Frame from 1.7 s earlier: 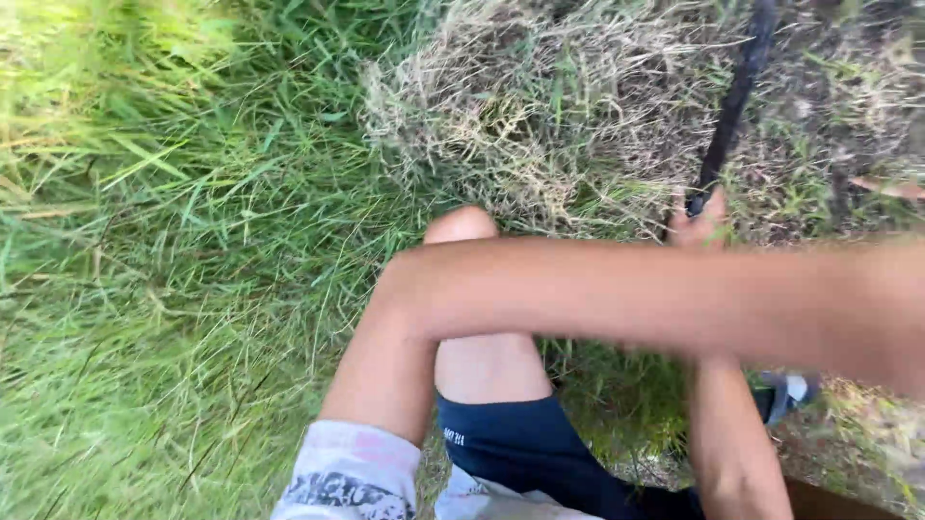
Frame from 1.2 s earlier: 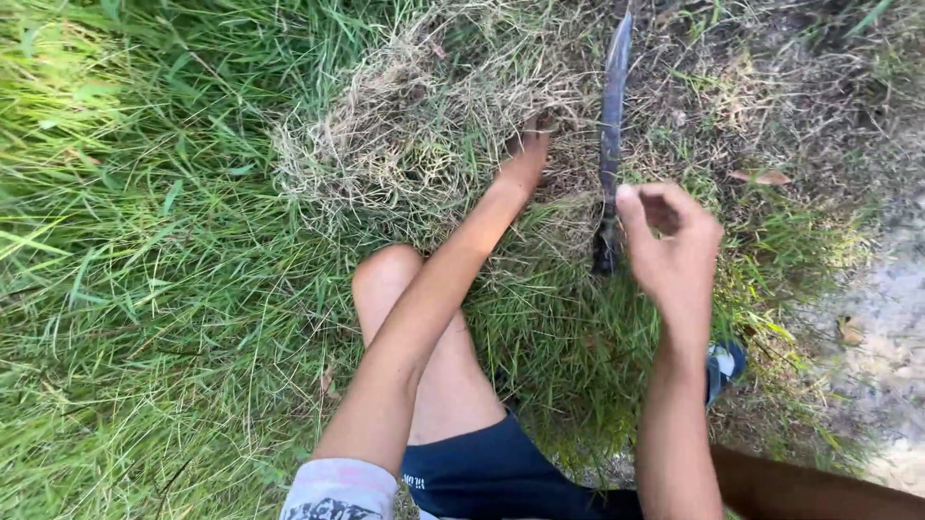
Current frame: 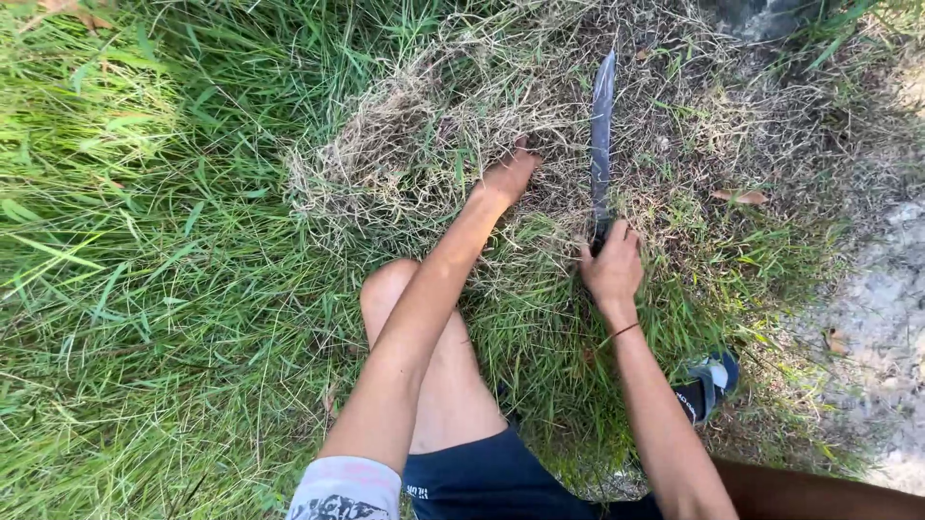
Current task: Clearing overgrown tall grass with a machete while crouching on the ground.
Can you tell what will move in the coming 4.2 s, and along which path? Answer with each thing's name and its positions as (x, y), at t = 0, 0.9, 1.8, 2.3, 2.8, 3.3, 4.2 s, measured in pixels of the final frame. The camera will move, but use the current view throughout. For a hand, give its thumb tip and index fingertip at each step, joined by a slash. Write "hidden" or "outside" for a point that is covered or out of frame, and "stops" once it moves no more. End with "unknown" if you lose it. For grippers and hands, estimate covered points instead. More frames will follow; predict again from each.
dark-bladed machete: (600, 168) (607, 214) (639, 244) (559, 249) (498, 253) (583, 231) (656, 187)
tangled clump of dry grass: (426, 140) (464, 137) (410, 172) (387, 187) (379, 196) (385, 157) (385, 157)
left hand: (537, 158)/(520, 138) (553, 173)/(561, 159) (498, 210)/(513, 203) (471, 203)/(467, 200) (393, 232)/(393, 228) (503, 247)/(507, 207) (602, 60)/(658, 29)
right hand: (580, 247)/(607, 234) (608, 252)/(616, 257) (588, 280)/(618, 268) (520, 294)/(535, 261) (516, 294)/(521, 263) (568, 275)/(578, 267) (613, 243)/(626, 234)

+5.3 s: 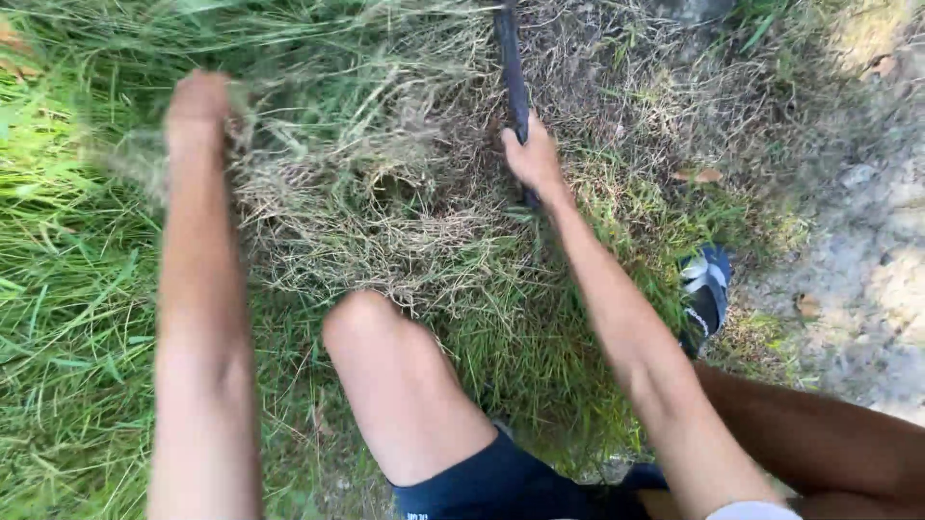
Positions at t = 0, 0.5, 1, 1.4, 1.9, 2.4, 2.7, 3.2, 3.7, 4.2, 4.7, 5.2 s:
dark-bladed machete: (515, 84) (594, 126) (648, 62) (581, 48) (585, 67) (593, 120) (597, 61) (566, 40) (560, 56) (554, 72) (596, 133) (591, 114)
bunch of long green grass: (296, 94) (375, 23) outside outside (443, 26) (459, 22) (440, 12) (470, 19) (485, 29) outside (450, 50) (436, 67)
left hand: (244, 94)/(239, 97) (555, 94)/(586, 15) outside outside outside/(529, 17) outside/(536, 1) outside/(518, 10) (549, 7)/(536, 8) (542, 40)/(534, 42) (454, 11)/(435, 10) (539, 106)/(548, 31) (500, 87)/(504, 84)
right hand: (508, 133)/(511, 117) (583, 190)/(584, 187) (614, 101)/(617, 95) (572, 88)/(574, 77) (570, 111)/(584, 83) (587, 178)/(591, 147) (581, 128)/(590, 97) (550, 65)/(562, 39) (541, 82)/(550, 49) (535, 118)/(547, 86) (573, 189)/(581, 175) (554, 174)/(564, 160)

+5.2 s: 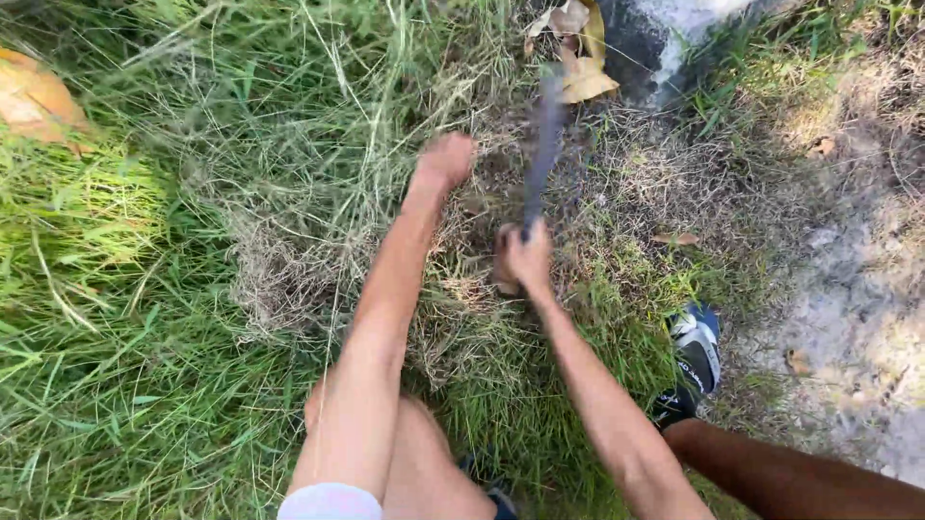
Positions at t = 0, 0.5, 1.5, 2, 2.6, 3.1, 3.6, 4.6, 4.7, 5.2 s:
dark-bladed machete: (539, 173) (511, 192) (463, 219) (497, 215) (561, 200) (483, 253) (434, 322) (469, 292) (472, 275) (503, 236)
tangled clump of dry grass: (332, 282) (332, 282) (332, 282) (332, 282) (293, 313) (272, 332) (257, 340) (289, 327) (287, 324) (275, 327)
bunch of long green grass: (390, 144) (381, 134) (327, 147) (302, 163) (219, 237) stops
left hand: (455, 155)/(460, 152) (458, 155)/(457, 154) (385, 154)/(373, 162) (400, 213)/(396, 136) (388, 248)/(383, 254) (363, 251)/(360, 258) (325, 276)/(308, 280) (425, 220)/(422, 214) (415, 225)/(413, 229) (399, 248)/(391, 243)
right hand: (513, 230)/(520, 217) (513, 228)/(520, 199) (467, 256)/(465, 235) (493, 261)/(494, 249) (531, 257)/(539, 255) (466, 315)/(470, 304) (450, 351)/(448, 344) (492, 310)/(493, 310) (493, 306)/(487, 291) (475, 294)/(481, 275)

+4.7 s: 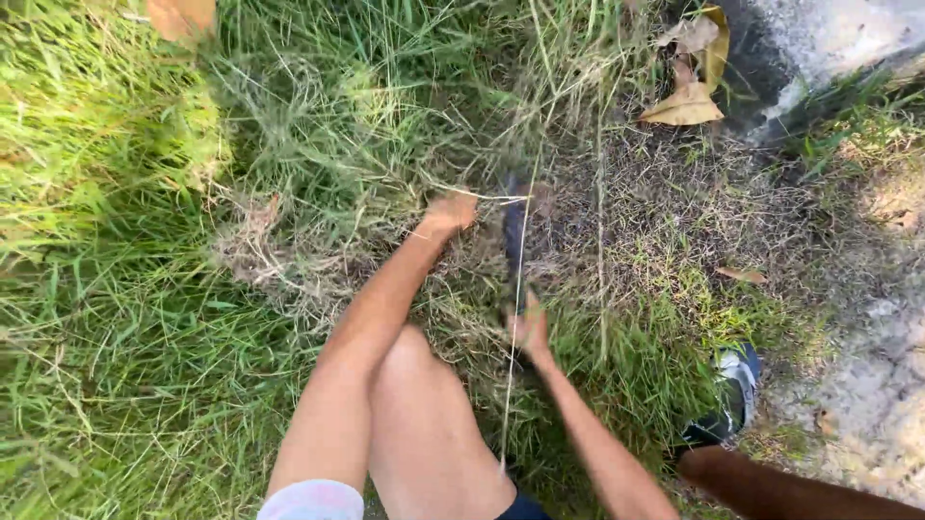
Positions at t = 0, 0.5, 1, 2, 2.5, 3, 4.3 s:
dark-bladed machete: (515, 263) (557, 233) (480, 273) (595, 235) (518, 305) (522, 294) (542, 259)
tangled clump of dry grass: (332, 260) (326, 260) (321, 272) (340, 268) (366, 258) (357, 264) (306, 265)
left hand: (470, 199)/(466, 203) (451, 217)/(444, 210) (428, 202)/(414, 197) (482, 265)/(485, 238) (481, 254)/(475, 242) (475, 267)/(466, 272) (438, 258)/(460, 247)
right hand: (527, 298)/(525, 282) (514, 281)/(524, 265) (492, 295)/(500, 292) (561, 282)/(568, 272) (516, 337)/(527, 317) (511, 339)/(518, 319) (529, 301)/(541, 288)

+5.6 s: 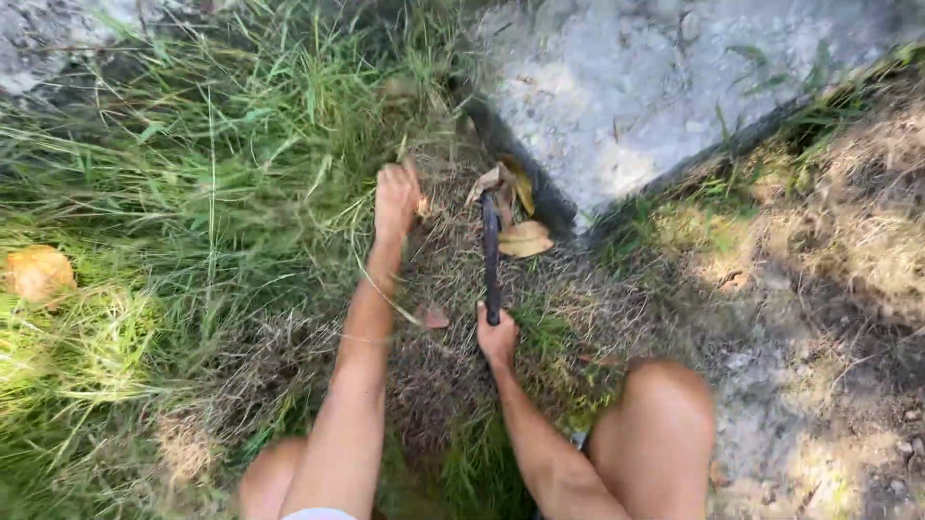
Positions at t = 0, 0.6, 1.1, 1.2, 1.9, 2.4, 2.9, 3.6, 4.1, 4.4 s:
dark-bladed machete: (491, 272) (487, 277) (449, 224) (456, 214) (438, 204) (492, 169) (445, 213) (449, 194) (477, 165) (463, 175)
tuft of tall leafy grass: (340, 166) (274, 184) (231, 139) (234, 143) (236, 131) (246, 126) (240, 125) (247, 136) (238, 143) (232, 136)
left hand: (403, 177)/(399, 162) (396, 192)/(401, 198) (396, 171)/(391, 166) (395, 174)/(388, 169) (395, 170)/(393, 177) (399, 176)/(391, 189) (404, 175)/(391, 183) (391, 168)/(379, 193) (385, 181)/(384, 182) (384, 183)/(383, 184)
right hand: (480, 305)/(485, 323) (475, 308)/(482, 325) (444, 251)/(441, 257) (457, 250)/(448, 266) (437, 239)/(437, 244) (484, 215)/(475, 234) (439, 241)/(444, 244) (449, 234)/(444, 244) (475, 205)/(471, 227) (459, 221)/(458, 231)

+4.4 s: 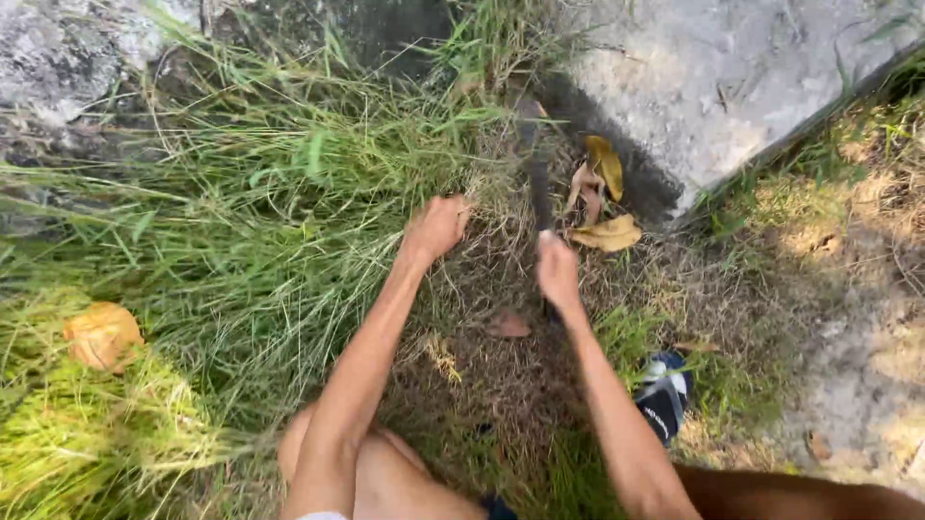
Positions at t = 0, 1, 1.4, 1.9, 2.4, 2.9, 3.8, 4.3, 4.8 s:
dark-bladed machete: (541, 199) (571, 192) (567, 213) (482, 257) (481, 262) (535, 275) (557, 178) (505, 217) (525, 203)
tuft of tall leafy grass: (369, 231) (367, 233) (355, 243) (327, 250) (294, 265) (331, 254) stops
small tuft of green grass: (484, 58) (484, 58) (484, 58) (484, 58) (484, 58) (484, 58) (473, 111) (461, 113) (455, 122)
left hand: (461, 220)/(458, 220) (452, 225)/(451, 230) (437, 239)/(435, 242) (432, 245)/(418, 241) (383, 262)/(396, 255) (567, 175)/(581, 164) (465, 173)/(464, 182) (453, 177)/(458, 179) (438, 197)/(443, 197)
right hand: (542, 250)/(539, 257) (525, 243)/(513, 259) (537, 239)/(524, 246) (479, 278)/(478, 301) (488, 290)/(485, 298) (539, 293)/(539, 307) (550, 216)/(539, 234) (512, 247)/(511, 260) (524, 235)/(516, 254)

